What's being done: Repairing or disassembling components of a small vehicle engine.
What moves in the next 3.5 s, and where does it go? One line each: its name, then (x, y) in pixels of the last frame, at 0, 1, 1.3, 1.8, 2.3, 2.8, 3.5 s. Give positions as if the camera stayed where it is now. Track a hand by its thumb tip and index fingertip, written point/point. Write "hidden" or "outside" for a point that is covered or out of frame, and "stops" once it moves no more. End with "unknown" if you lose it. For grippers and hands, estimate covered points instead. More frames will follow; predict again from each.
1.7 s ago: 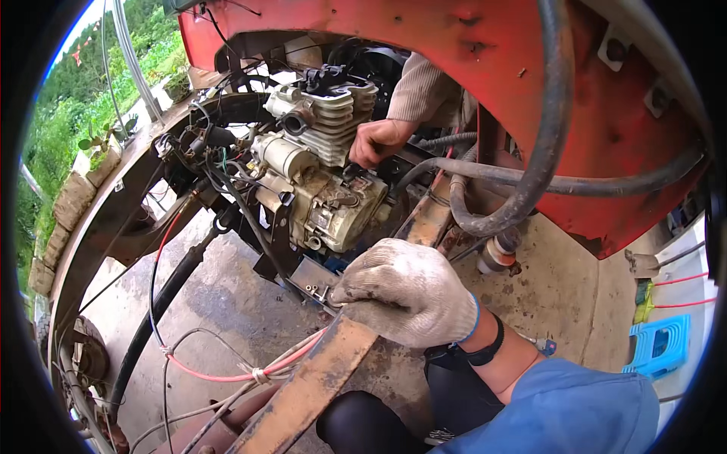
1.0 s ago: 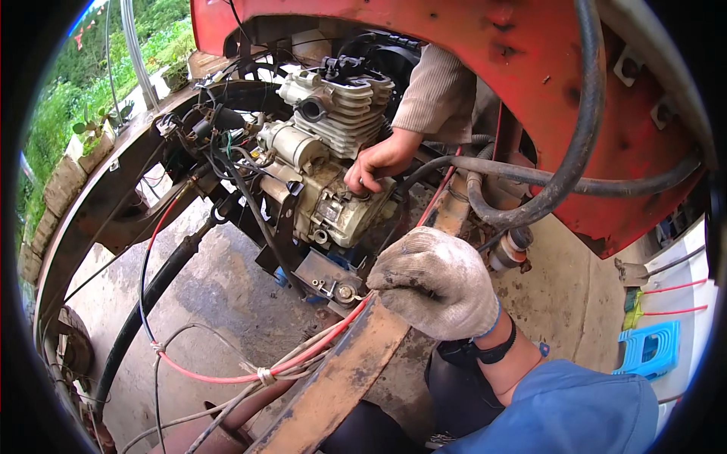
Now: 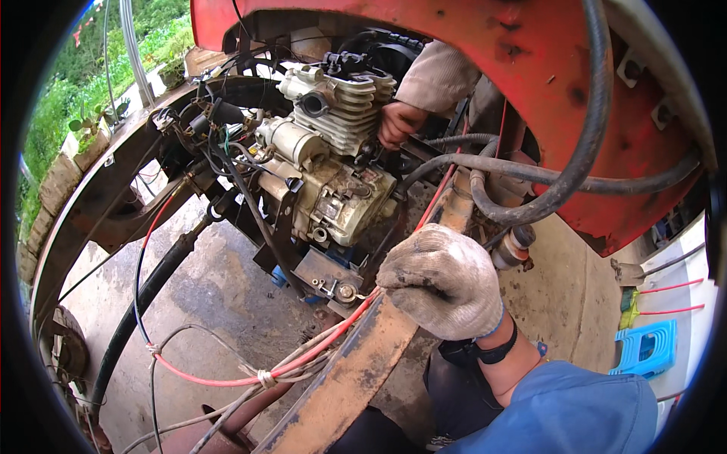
small metal socket: hidden hidden hidden (464, 317) (462, 315) (458, 315) (414, 219)
right hand: (393, 297)/(391, 279) (392, 305)/(394, 284) (524, 337)/(516, 332) (523, 379)/(524, 379) (475, 321)/(473, 319) (469, 322)/(469, 322) (444, 250)/(442, 231)

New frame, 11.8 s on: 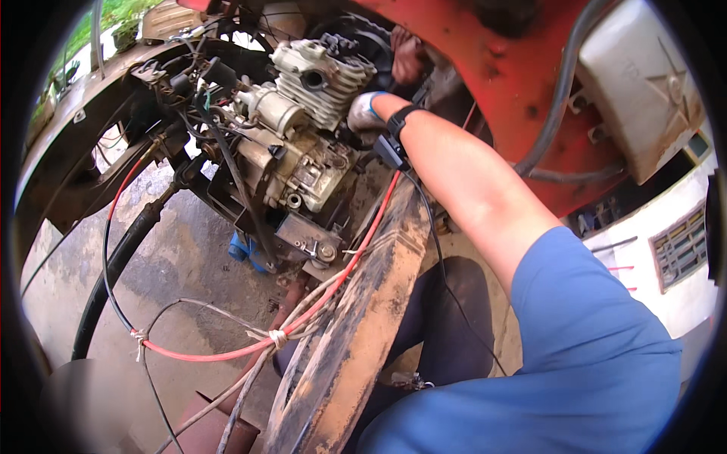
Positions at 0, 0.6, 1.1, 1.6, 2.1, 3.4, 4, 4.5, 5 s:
right hand: (358, 135)/(365, 135) (424, 320)/(414, 314) (346, 231)/(343, 225) (334, 216)/(333, 212) (339, 213)/(339, 210) (470, 217)/(464, 198) (517, 302)/(510, 291) (491, 296)/(487, 281) (498, 282)/(488, 266)

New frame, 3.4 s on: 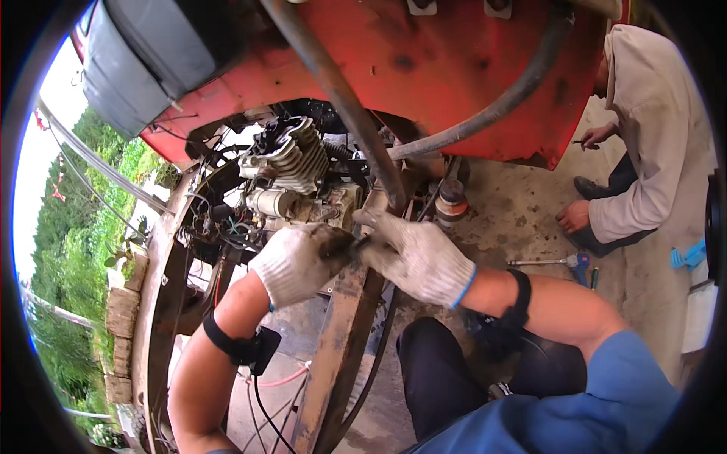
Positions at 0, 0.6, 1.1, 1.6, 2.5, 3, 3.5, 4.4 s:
left hand: (338, 252)/(340, 234) (339, 171)/(350, 168) (345, 177)/(350, 172) (341, 177)/(347, 173) (342, 174)/(352, 171) (350, 176)/(355, 180) (354, 168)/(358, 169) (335, 185)/(344, 179)
right hand: (370, 253)/(367, 232) (535, 292)/(529, 276) (511, 286)/(505, 267) (517, 265)/(505, 247) (523, 266)/(508, 239) (524, 255)/(511, 233) (522, 259)/(510, 234) (517, 271)/(501, 248)

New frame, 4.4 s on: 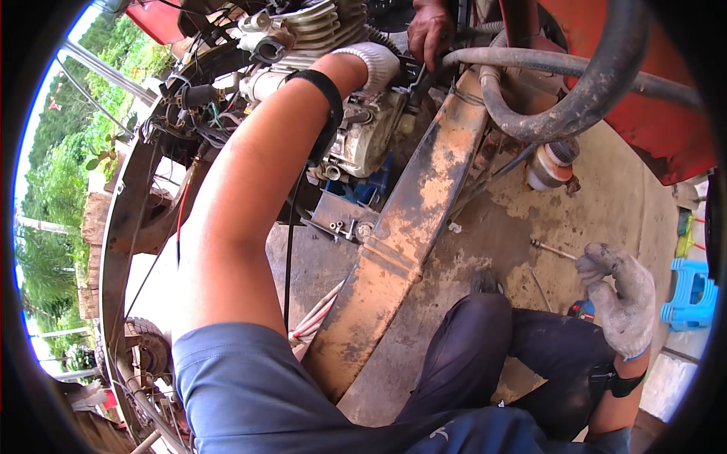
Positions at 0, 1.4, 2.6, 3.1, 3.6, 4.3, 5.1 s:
left hand: (370, 84)/(383, 80) (372, 88)/(377, 85) (371, 89)/(377, 87) (372, 88)/(376, 87) (376, 86)/(377, 82) (379, 82)/(377, 77) (389, 87)/(382, 78)
right hand: (601, 286)/(596, 250) (575, 295)/(576, 260) (560, 299)/(563, 264) (556, 284)/(555, 248) (554, 297)/(554, 259) (553, 353)/(553, 312) (545, 340)/(541, 304)

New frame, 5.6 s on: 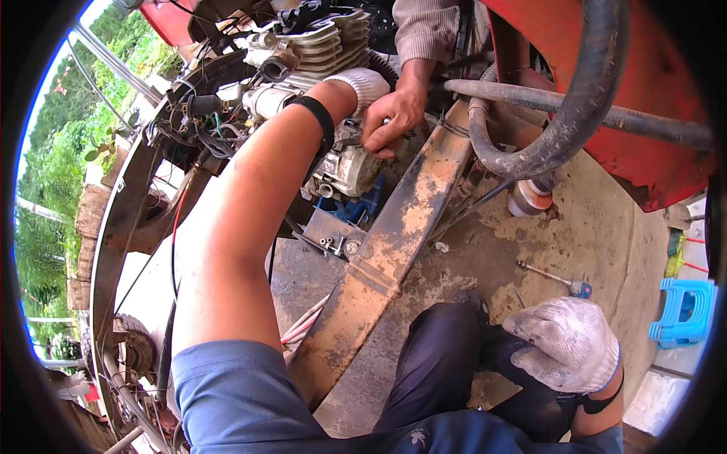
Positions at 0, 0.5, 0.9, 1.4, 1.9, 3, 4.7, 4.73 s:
left hand: (380, 105)/(378, 102) (364, 108)/(375, 102) (382, 102)/(379, 102) (397, 92)/(404, 97) (384, 76)/(391, 71) (183, 212)/(196, 189) outside/(237, 438) outside/(238, 438)
right hand: (517, 361)/(513, 327) (517, 366)/(512, 335) (521, 367)/(517, 334) (524, 364)/(517, 333) (450, 218)/(435, 197) (364, 95)/(366, 86) (398, 111)/(414, 105) (397, 112)/(413, 106)

